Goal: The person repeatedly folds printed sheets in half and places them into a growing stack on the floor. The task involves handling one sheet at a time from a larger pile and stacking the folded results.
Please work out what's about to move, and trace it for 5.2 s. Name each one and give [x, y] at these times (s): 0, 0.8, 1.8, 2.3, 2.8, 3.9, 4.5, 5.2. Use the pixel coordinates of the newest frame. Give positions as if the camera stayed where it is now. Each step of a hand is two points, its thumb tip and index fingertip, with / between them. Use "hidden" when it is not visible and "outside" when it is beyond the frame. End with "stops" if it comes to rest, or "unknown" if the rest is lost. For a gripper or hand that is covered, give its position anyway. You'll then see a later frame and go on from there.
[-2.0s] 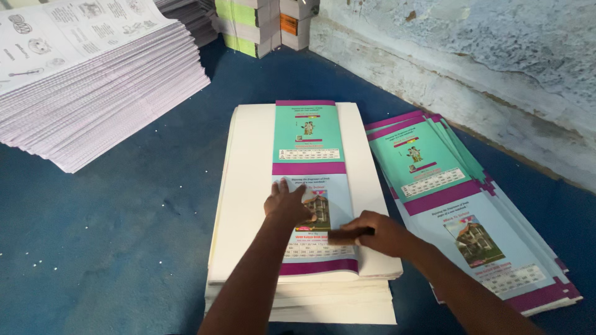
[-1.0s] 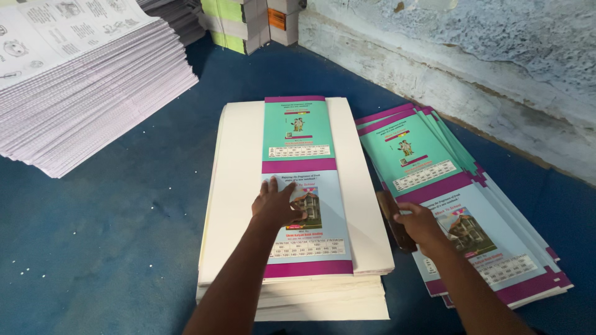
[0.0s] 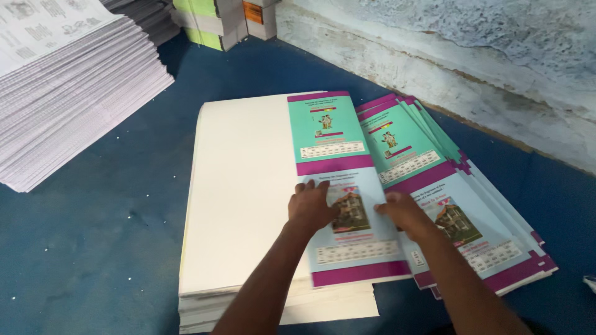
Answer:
green, blue and purple printed cover sheet: [337, 173] [419, 181] [408, 192] [401, 188] [394, 182] hidden hidden hidden
stack of folded printed covers: [438, 188] [438, 188] [424, 196] [418, 194] [410, 188] [486, 142] [479, 152] [466, 172]
left hand: [338, 213]/[326, 182] [333, 219]/[321, 189] [331, 226]/[320, 196] stops
right hand: [377, 208]/[380, 203] [465, 203]/[471, 201] [446, 208]/[478, 205] [442, 203]/[462, 200] [412, 189]/[415, 187] [501, 155]/[488, 144] [489, 169]/[479, 155] [458, 217]/[460, 177]

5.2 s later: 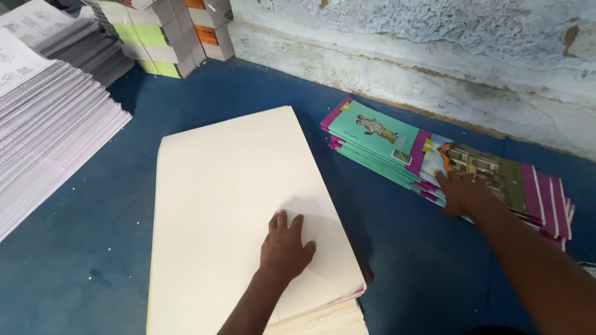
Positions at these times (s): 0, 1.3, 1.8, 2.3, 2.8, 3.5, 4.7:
green, blue and purple printed cover sheet: [245, 214] [245, 214] [250, 209] [261, 206] [252, 215] [255, 196] [239, 207]
left hand: [312, 246]/[297, 216] [234, 260]/[223, 240] [234, 258]/[224, 241] [185, 249]/[168, 243] [213, 259]/[192, 243] [228, 233]/[228, 230] [224, 244]/[201, 238]
right hand: [443, 213]/[439, 172] [319, 216]/[340, 206] [323, 205]/[328, 191] [343, 203]/[341, 185] [319, 199]/[324, 171] [254, 247]/[247, 219] [251, 216]/[254, 182]

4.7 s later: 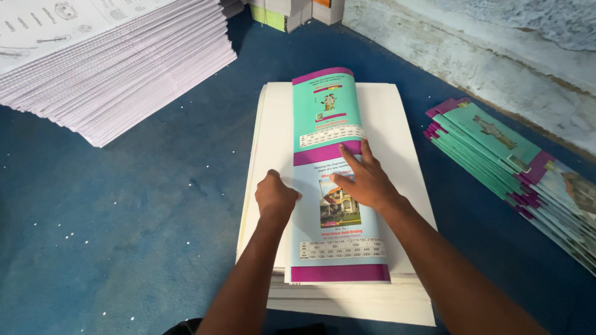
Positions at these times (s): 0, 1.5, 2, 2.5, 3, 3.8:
brown wooden creasing block: hidden hidden hidden [436, 235] [427, 184] [368, 155]
left hand: [299, 196]/[280, 185] [326, 209]/[324, 177] [326, 213]/[326, 177] [329, 215]/[330, 180] [330, 217]/[331, 181] [331, 222]/[332, 187]
right hand: [332, 179]/[343, 148] [326, 187]/[338, 158] [427, 193]/[427, 191] [428, 234]/[429, 227] [430, 192]/[430, 178] [379, 162]/[364, 146]

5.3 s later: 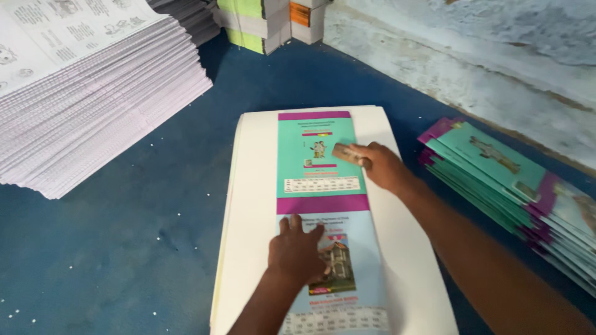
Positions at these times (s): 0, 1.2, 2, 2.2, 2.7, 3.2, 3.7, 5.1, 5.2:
brown wooden creasing block: [352, 155] outside [457, 257] [456, 278] [481, 315] stops
green, blue and purple printed cover sheet: [324, 210] [322, 209] [321, 208] [321, 208] [351, 208] [427, 169] [592, 125] [560, 191] [560, 191]
left hand: [320, 269]/[320, 226] [317, 259]/[318, 215] [318, 259]/[315, 216] [315, 260]/[310, 218] [354, 256]/[339, 219] [363, 241]/[344, 210] [364, 253]/[349, 216] [355, 267]/[343, 233] [355, 267]/[343, 232]
right hand: [361, 160]/[350, 146] [402, 311]/[373, 302] [437, 241]/[432, 221] [438, 254]/[438, 243] [418, 238]/[411, 246] [503, 206]/[503, 184] outside [402, 238]/[416, 236] [400, 240]/[413, 241]

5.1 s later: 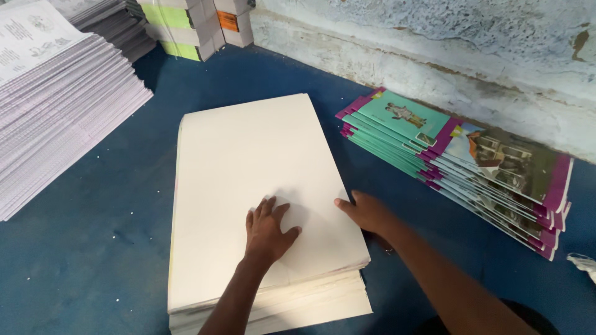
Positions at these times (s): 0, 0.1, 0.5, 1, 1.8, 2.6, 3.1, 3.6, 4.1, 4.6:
green, blue and purple printed cover sheet: [261, 193] [261, 193] [260, 191] [261, 180] [276, 188] [275, 194] [264, 167] [259, 168] [261, 174] [260, 176]
left hand: [298, 231]/[286, 205] [298, 231]/[285, 204] [298, 231]/[285, 205] [228, 209]/[205, 189] [214, 223]/[200, 214] [237, 218]/[237, 196] [250, 186]/[255, 200] [252, 195]/[250, 208] [250, 212]/[230, 209] [245, 217]/[227, 208]
right hand: [336, 201]/[351, 200] [334, 202]/[348, 203] [334, 200]/[341, 180] [343, 195]/[340, 182] [364, 186]/[360, 166] [319, 197]/[309, 173] [265, 221]/[259, 201] [274, 179]/[282, 149] [272, 190]/[280, 159] [268, 194]/[275, 162]

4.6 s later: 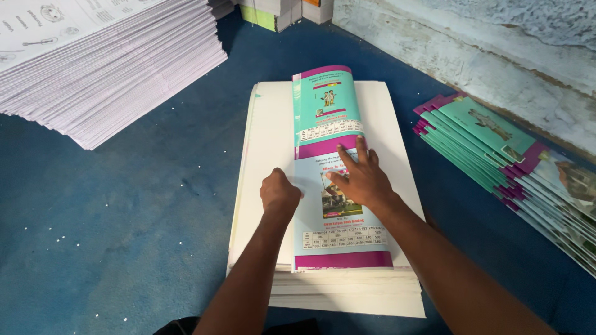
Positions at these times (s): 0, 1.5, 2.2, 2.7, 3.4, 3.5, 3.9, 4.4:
brown wooden creasing block: [433, 226] [433, 226] [433, 226] [433, 226] [435, 176] [416, 171] [373, 183] [368, 150]
left hand: [300, 194]/[284, 182] [333, 225]/[328, 178] [331, 227]/[330, 175] [328, 226]/[330, 175] [329, 226]/[329, 174] stops
right hand: [328, 178]/[339, 147] [337, 181]/[336, 156] [348, 178]/[350, 157] [430, 215]/[432, 208] [430, 188]/[433, 178] [417, 183]/[415, 167] [381, 192]/[361, 173] [377, 164]/[362, 144]

